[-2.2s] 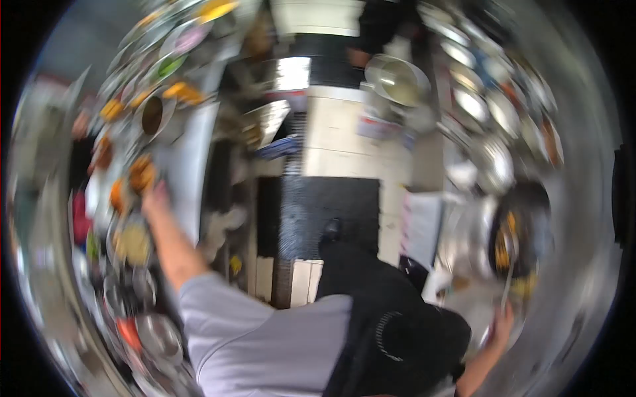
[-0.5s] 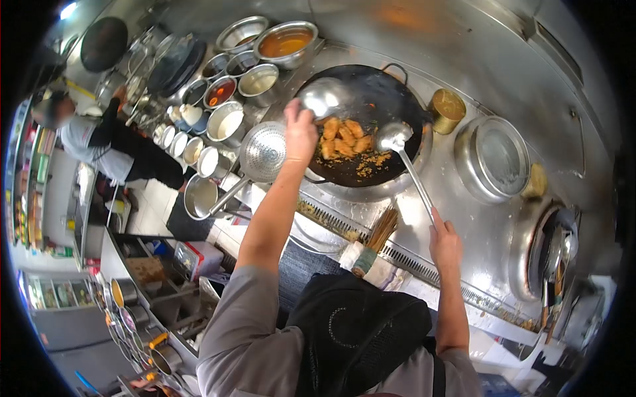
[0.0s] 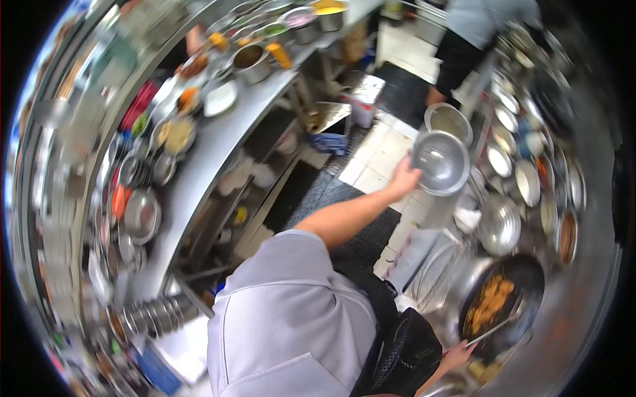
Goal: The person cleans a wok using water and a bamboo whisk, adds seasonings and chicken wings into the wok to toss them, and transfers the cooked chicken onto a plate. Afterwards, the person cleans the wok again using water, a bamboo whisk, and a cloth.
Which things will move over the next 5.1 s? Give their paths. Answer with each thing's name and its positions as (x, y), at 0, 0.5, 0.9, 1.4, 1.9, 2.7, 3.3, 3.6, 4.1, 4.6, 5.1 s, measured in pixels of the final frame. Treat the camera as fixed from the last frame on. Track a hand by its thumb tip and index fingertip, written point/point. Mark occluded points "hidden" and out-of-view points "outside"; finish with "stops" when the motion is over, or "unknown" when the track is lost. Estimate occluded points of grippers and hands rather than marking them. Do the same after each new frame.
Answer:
small steel bowl: (440, 163) (175, 193) hidden hidden hidden hidden hidden hidden hidden hidden hidden
long steel ladle with wooden handle: (494, 329) (476, 338) (468, 377) (481, 354) (480, 335) (452, 344) (461, 344) (470, 334) (496, 359) (495, 322) (485, 331)
black wok: (502, 306) (502, 306) (502, 306) (502, 306) (502, 306) (478, 298) (492, 306) (489, 297) (518, 304) (495, 308) (507, 304)
white cloth: (467, 215) (467, 215) (467, 215) (462, 226) (484, 269) (427, 279) (465, 297) (445, 275) (469, 277) (477, 282) (477, 259)
left hand: (419, 168)/(417, 157) (186, 192)/(191, 199) (396, 196)/(396, 196) (461, 230)/(465, 213) (498, 266)/(490, 272) (444, 287)/(442, 291) (479, 300)/(474, 300) (453, 286)/(453, 288) (474, 288)/(486, 281) (485, 289)/(483, 290) (476, 264)/(489, 259)
right hand: (466, 338)/(476, 338) (454, 358)/(467, 353) outside (461, 356)/(466, 358) (446, 359)/(460, 356) (417, 375)/(433, 371) (425, 379)/(442, 372) (425, 354)/(441, 357) (468, 351)/(476, 364) (487, 330)/(486, 324) (479, 339)/(474, 332)

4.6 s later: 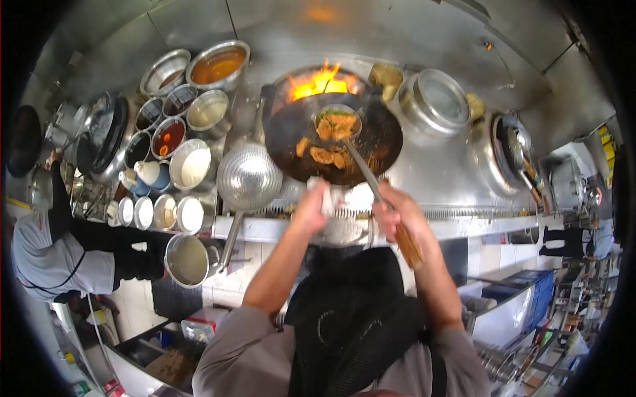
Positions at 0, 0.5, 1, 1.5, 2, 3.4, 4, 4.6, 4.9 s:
long steel ladle with wooden handle: (368, 177) (383, 188) (389, 171) (400, 181) (369, 145) outside outside outside outside
black wok: (333, 138) (322, 121) (335, 133) (320, 124) (317, 120) hidden hidden hidden hidden
white cloth: (324, 197) (302, 204) (337, 196) (319, 204) (303, 200) outside outside outside outside
left hand: (327, 183)/(328, 183) (305, 204)/(292, 187) (333, 182)/(336, 180) (322, 197)/(308, 186) (308, 193)/(295, 181) outside outside outside outside
right hand: (382, 189)/(373, 188) (398, 202)/(387, 198) (404, 202)/(394, 187) (419, 198)/(405, 190) (394, 177)/(381, 157) outside outside outside outside

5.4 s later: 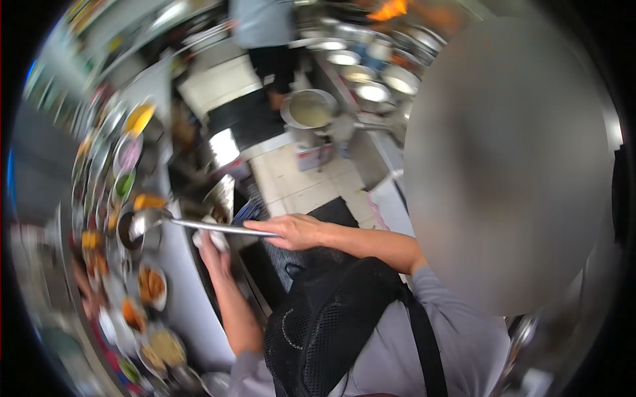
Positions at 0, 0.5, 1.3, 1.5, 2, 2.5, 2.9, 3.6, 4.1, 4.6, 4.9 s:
long steel ladle with wooden handle: (214, 227) (511, 207) (518, 257) (523, 253) (526, 232) (516, 266) (533, 257) (519, 263) (513, 260) (517, 260) (523, 259)
white cloth: (212, 236) (390, 174) (412, 152) stops
left hand: (206, 225)/(210, 219) (388, 173)/(382, 164) (413, 143)/(414, 123) (460, 139)/(462, 130) (503, 189)/(501, 186) (461, 183)/(461, 178) (486, 178)/(484, 175) (498, 186)/(499, 184) (531, 251)/(526, 245) (501, 217)/(501, 213) (464, 160)/(463, 157)
right hand: (271, 237)/(247, 220) (497, 228)/(508, 220) (511, 262)/(519, 261) (519, 258)/(518, 259) (523, 248)/(521, 245) (508, 274)/(517, 272) (533, 268)/(529, 264) (513, 264)/(513, 266) (503, 262)/(504, 259) (513, 262)/(515, 263) (523, 261)/(521, 262)

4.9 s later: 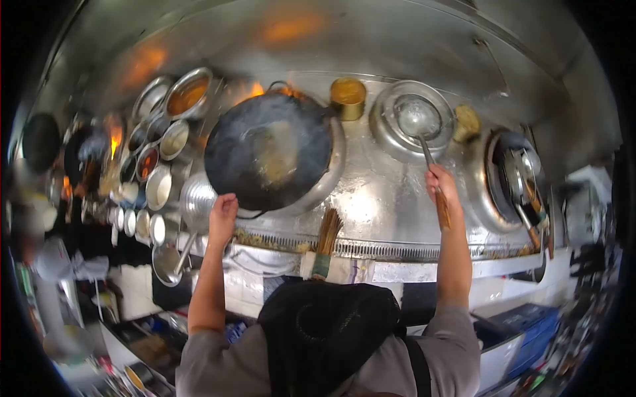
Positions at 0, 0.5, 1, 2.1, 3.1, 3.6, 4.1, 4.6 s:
long steel ladle with wooden handle: (428, 159) (303, 186) (177, 222) (188, 190) (224, 186) (267, 163) (345, 181) (363, 241)
bamboo wok whisk: (326, 244) (326, 244) (325, 242) (276, 143) (348, 71) (460, 79) (522, 159) (467, 199)
left hand: (236, 199)/(234, 194) (273, 243)/(262, 215) (179, 250)/(172, 239) (187, 227)/(184, 210) (220, 237)/(223, 225) (250, 246)/(247, 227) (289, 255)/(285, 234) (302, 285)/(303, 266)
right hand: (431, 162)/(430, 164) (311, 191)/(306, 192) (311, 249)/(327, 228) (280, 154)/(281, 133) (313, 113)/(348, 91) (440, 121)/(470, 107) (516, 224)/(549, 198) (476, 235)/(480, 210)

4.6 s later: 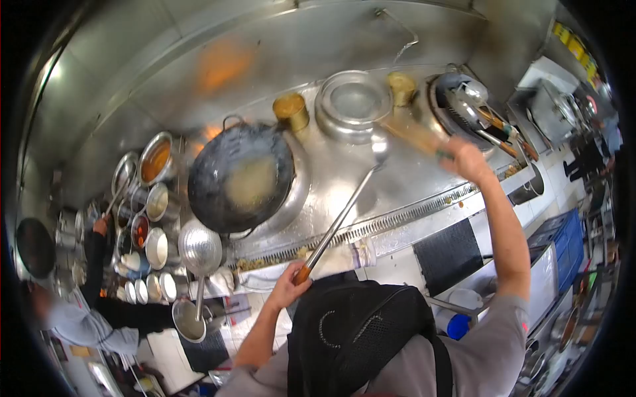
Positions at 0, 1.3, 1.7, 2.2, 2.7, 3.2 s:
long steel ladle with wooden handle: (343, 213) (282, 207) stops
white cloth: (222, 281) (220, 278) (216, 262) (233, 239) stops
bamboo wok whisk: (417, 139) (263, 170) (215, 203) (215, 176) (235, 191) (231, 195)
left hand: (309, 280)/(304, 262) (223, 279)/(219, 272) (215, 257)/(219, 250) (239, 229)/(238, 226) (242, 233)/(243, 230) (242, 232)/(244, 229)
right hand: (439, 162)/(430, 139) (280, 178)/(270, 162) (229, 214)/(225, 197) (226, 190)/(226, 175) (244, 196)/(241, 183) (237, 202)/(238, 188)

